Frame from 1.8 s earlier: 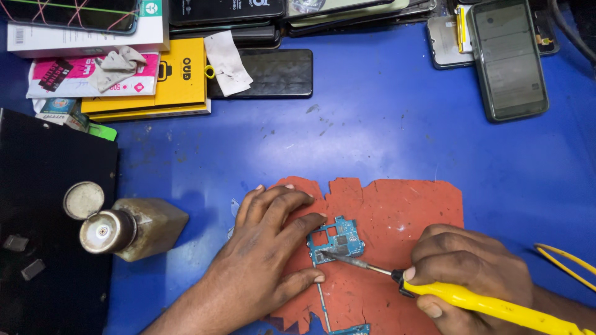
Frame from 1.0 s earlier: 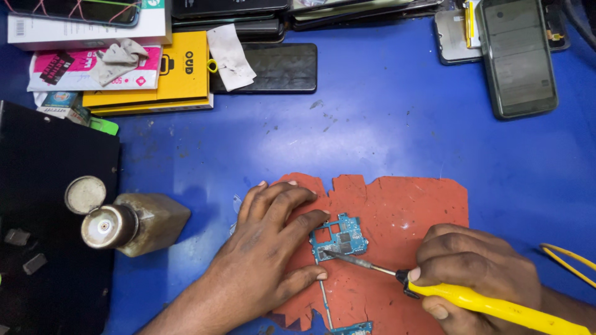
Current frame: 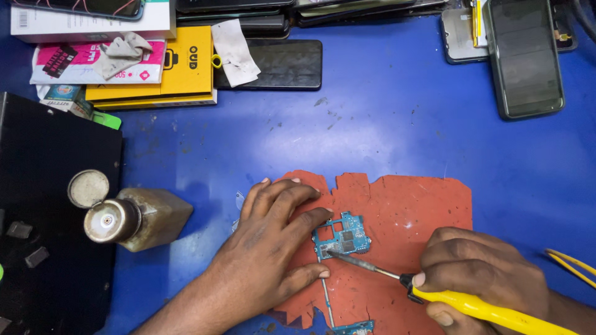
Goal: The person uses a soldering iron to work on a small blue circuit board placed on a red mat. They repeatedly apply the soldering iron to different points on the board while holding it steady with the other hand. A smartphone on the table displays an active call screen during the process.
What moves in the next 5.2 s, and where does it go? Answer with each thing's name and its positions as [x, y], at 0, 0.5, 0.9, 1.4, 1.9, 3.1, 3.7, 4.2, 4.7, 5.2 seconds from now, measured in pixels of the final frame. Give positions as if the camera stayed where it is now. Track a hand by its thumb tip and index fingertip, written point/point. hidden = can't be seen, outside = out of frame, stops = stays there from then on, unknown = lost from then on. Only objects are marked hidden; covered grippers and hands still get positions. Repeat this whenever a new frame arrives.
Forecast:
yellow soldering iron: [461, 301] [461, 302] [533, 315] outside outside [594, 189] [489, 293] [468, 291] [464, 295] outside
right hand: [426, 302]/[423, 277] [428, 301]/[424, 279] [471, 261]/[464, 232] [563, 99]/[577, 77] [589, 99]/outside [560, 192]/[554, 170] [453, 290]/[449, 265] [437, 289]/[433, 268] [436, 295]/[429, 274] [564, 146]/[560, 132]

